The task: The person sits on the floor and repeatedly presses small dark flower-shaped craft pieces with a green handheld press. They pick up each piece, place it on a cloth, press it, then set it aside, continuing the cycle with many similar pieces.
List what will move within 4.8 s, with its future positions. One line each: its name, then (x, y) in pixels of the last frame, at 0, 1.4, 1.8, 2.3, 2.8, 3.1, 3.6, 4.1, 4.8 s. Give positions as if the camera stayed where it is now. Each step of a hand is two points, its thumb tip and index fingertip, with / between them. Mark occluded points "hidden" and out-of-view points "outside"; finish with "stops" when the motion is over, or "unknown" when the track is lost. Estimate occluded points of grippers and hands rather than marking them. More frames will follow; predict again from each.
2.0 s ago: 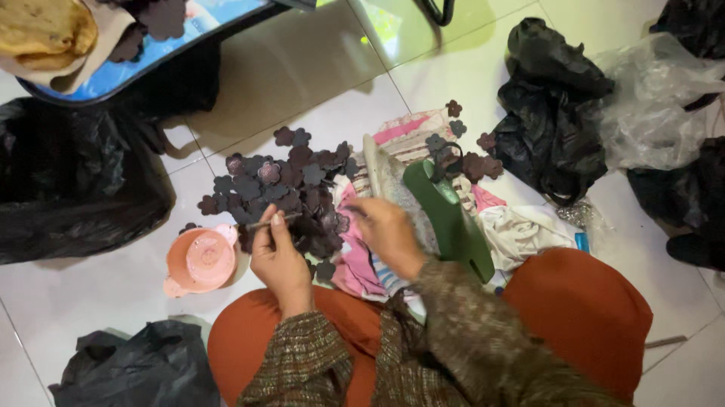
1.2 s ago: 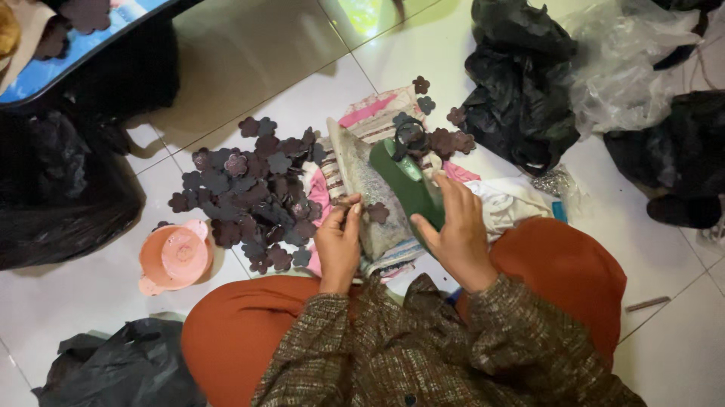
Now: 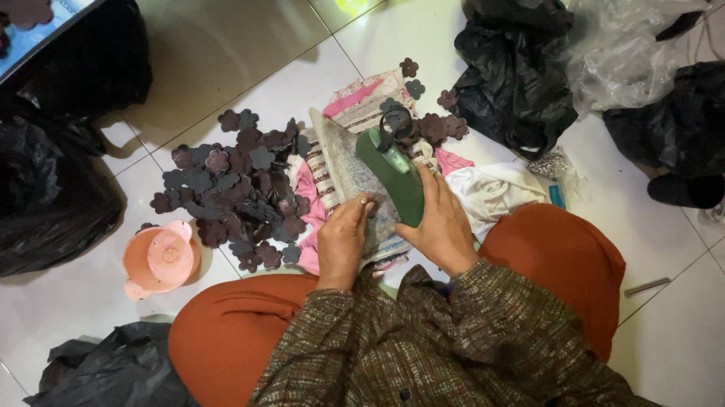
green shoe-last-shaped press: (392, 175) (593, 227) (410, 212) (403, 215) (394, 211) (398, 175) (411, 219) stops
thin metal punch: (368, 206) hidden hidden hidden hidden (368, 201) (369, 215) (279, 213) (207, 210)
dark flower-shaped piece: (373, 208) hidden hidden hidden hidden hidden (382, 206) (395, 210) (401, 128)
left hand: (369, 208)/(369, 199) (371, 208)/(372, 200) (369, 210)/(371, 207) (367, 212)/(371, 206) (367, 214)/(366, 214) (370, 205)/(370, 199) (375, 222)/(373, 212) (289, 207)/(293, 203) (210, 203)/(207, 194)
right hand: (395, 227)/(425, 164) (453, 305)/(457, 275) (428, 284)/(454, 219) (415, 271)/(441, 202) (419, 271)/(429, 206) (401, 226)/(429, 168) (395, 214)/(399, 191) (406, 215)/(410, 194) (376, 261)/(359, 242)

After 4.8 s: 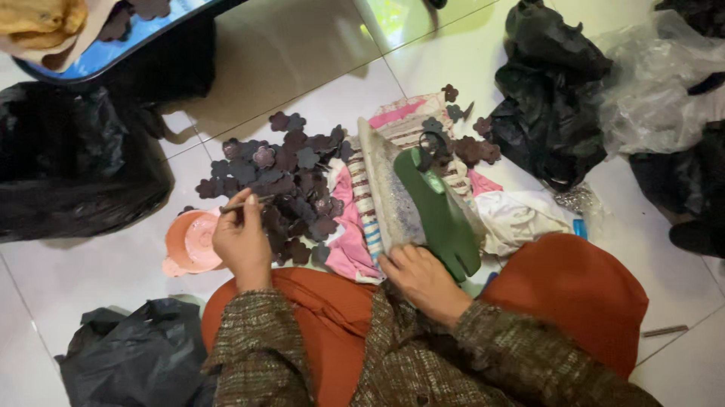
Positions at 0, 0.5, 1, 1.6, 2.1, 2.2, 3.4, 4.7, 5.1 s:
thin metal punch: (246, 203) (259, 196) (209, 214) (202, 235) (201, 236) (201, 236) (181, 239) (365, 237) (369, 236)
dark flower-shaped piece: (438, 150) (452, 88) stops
dark flower-shaped piece: hidden hidden hidden hidden hidden hidden (326, 219) (402, 247) (402, 247)
triangular grey stone slab: (395, 194) (389, 224) (386, 210) stops
folded striped cloth with pink edge: (406, 122) (394, 142) stops
left hand: (250, 197)/(248, 188) (268, 192)/(269, 187) (213, 204)/(210, 197) (204, 232)/(199, 229) (210, 233)/(204, 231) (209, 232)/(203, 230) (179, 232)/(182, 221) (376, 237)/(377, 229) (380, 242)/(384, 234)
right hand: (399, 273)/(384, 253) (402, 300)/(395, 281) (405, 293)/(397, 282) (408, 294)/(393, 278) (407, 294)/(393, 276) (406, 294)/(392, 276) (327, 228)/(331, 218) (438, 233)/(445, 209) (419, 272)/(444, 207)

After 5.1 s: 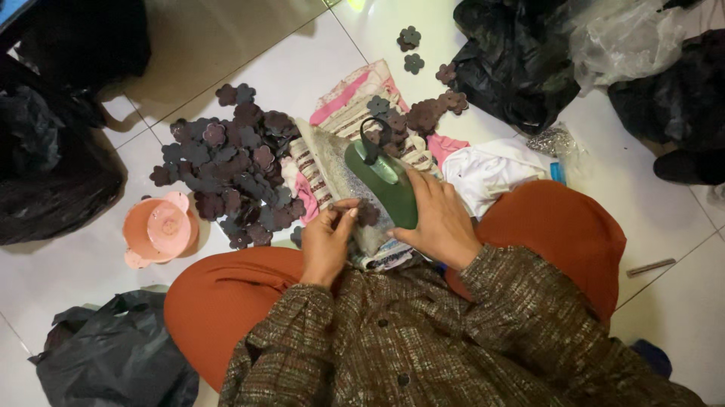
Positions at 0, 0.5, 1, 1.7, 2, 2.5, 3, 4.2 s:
green shoe-last-shaped press: (383, 184) (383, 185) (382, 182) (393, 227) (399, 215) (401, 222) (384, 226) (390, 177)
thin metal punch: (342, 208) (345, 208) (368, 213) hidden hidden hidden hidden (352, 212)
left hand: (354, 212)/(357, 204) (353, 213)/(353, 205) (363, 223)/(372, 209) (362, 225)/(363, 215) (369, 220)/(373, 211) (372, 220)/(374, 211) (373, 222)/(374, 216) (367, 211)/(367, 202)
right hand: (394, 238)/(413, 168) (390, 238)/(411, 167) (398, 230)/(413, 166) (407, 274)/(426, 208) (423, 272)/(444, 206) (419, 269)/(434, 206) (404, 269)/(433, 197) (411, 200)/(417, 162)

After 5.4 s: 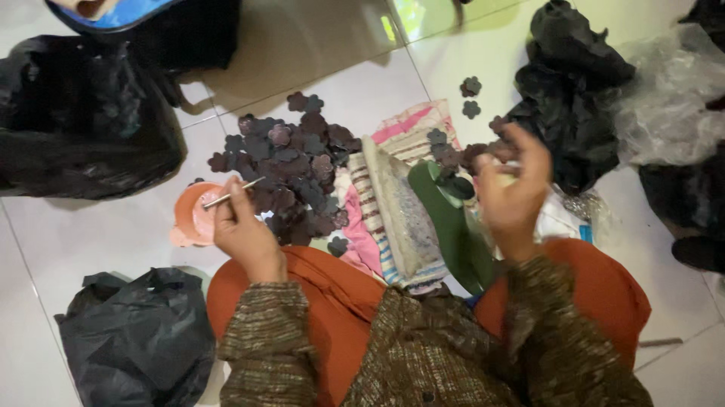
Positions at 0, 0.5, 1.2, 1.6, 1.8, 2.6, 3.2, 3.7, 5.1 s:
green shoe-last-shaped press: (451, 226) (451, 226) (451, 226) (451, 226) (451, 226) (451, 226) (452, 218) (450, 218) (453, 250)
thin metal punch: (233, 192) (247, 193) (257, 192) (258, 188) (258, 187) (380, 219) (380, 222) (384, 222) hidden
dark flower-shaped piece: hidden hidden (326, 172) (343, 207) (360, 221) (412, 235) (412, 235) (412, 235) hidden
left hand: (233, 188)/(236, 178) (248, 187)/(253, 179) (258, 186)/(262, 178) (260, 182)/(264, 174) (260, 182)/(263, 174) (391, 227)/(391, 224) (388, 226)/(389, 228) (390, 228)/(391, 229) (399, 236)/(395, 240)
right hand: (478, 167)/(496, 142) (332, 233)/(324, 216) (325, 175)/(333, 165) (352, 205)/(352, 192) (372, 224)/(369, 209) (429, 235)/(434, 222) (435, 242)/(461, 202) (435, 243)/(460, 202) (447, 299)/(473, 243)

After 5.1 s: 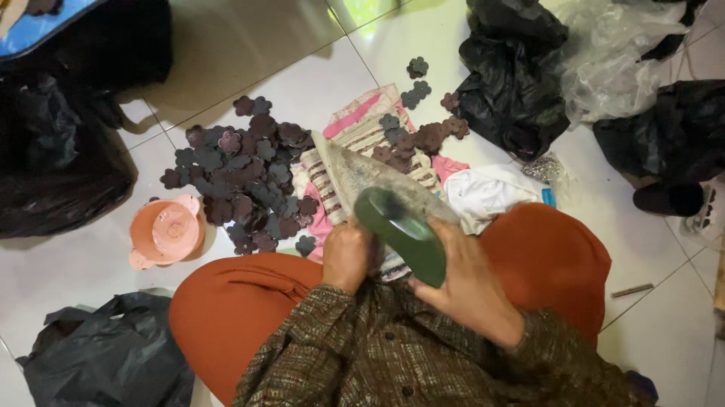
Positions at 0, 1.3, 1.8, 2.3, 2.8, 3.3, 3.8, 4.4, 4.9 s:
green shoe-last-shaped press: (402, 235) (400, 237) (401, 235) (390, 222) (408, 186) (393, 186) stops
thin metal punch: hidden hidden hidden hidden (361, 218) (348, 217) (232, 208) (234, 200) (256, 193)
dark flower-shaped piece: hidden hidden hidden hidden (380, 215) (387, 219) (419, 169) (420, 85) (420, 85)
left hand: (368, 228)/(365, 233) (383, 231)/(381, 226) (383, 228)/(380, 227) (382, 227)/(378, 229) (376, 219)/(375, 206) (361, 216)/(360, 211) (236, 202)/(237, 194) (239, 190)/(238, 181) (262, 187)/(260, 179)
right hand: (414, 284)/(431, 225) (429, 294)/(446, 244) (424, 287)/(442, 230) (418, 281)/(444, 224) (406, 226)/(434, 179) (396, 222)/(398, 209) (437, 175)/(437, 157) (317, 212)/(313, 199) (362, 201)/(359, 202)

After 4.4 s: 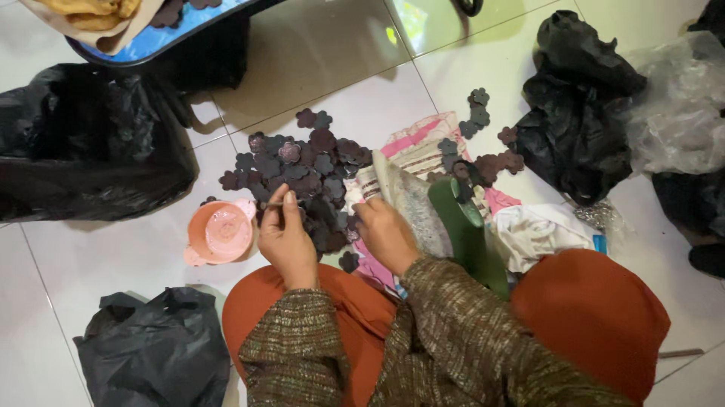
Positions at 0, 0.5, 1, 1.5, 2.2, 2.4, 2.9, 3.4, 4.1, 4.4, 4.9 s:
green shoe-last-shaped press: (467, 232) (467, 232) (467, 232) (484, 240) (488, 238) (486, 239) (479, 225) (541, 279) (594, 310) (479, 265) (487, 266)
thin metal punch: (281, 205) (304, 201) (370, 217) (389, 224) (391, 228) (396, 233) (417, 239) hidden hidden hidden hidden
dark flower-shaped piece: hidden (404, 221) (415, 243) (415, 243) (415, 243) (415, 243) (415, 243) hidden hidden hidden hidden
left hand: (288, 196)/(286, 187) (311, 196)/(309, 187) (382, 223)/(381, 213) (397, 227)/(400, 218) (398, 234)/(399, 226) (403, 238)/(406, 229) (418, 244)/(423, 235) (416, 245)/(422, 237) (422, 241)/(422, 236) stops
right hand: (358, 226)/(356, 212) (406, 221)/(402, 221) (419, 227)/(412, 223) (460, 268)/(482, 226) (455, 270)/(476, 224) (456, 272)/(476, 226) (446, 274)/(482, 218) (475, 326)/(516, 267) (473, 327)/(489, 290) (473, 322)/(497, 263) (458, 310)/(489, 259)

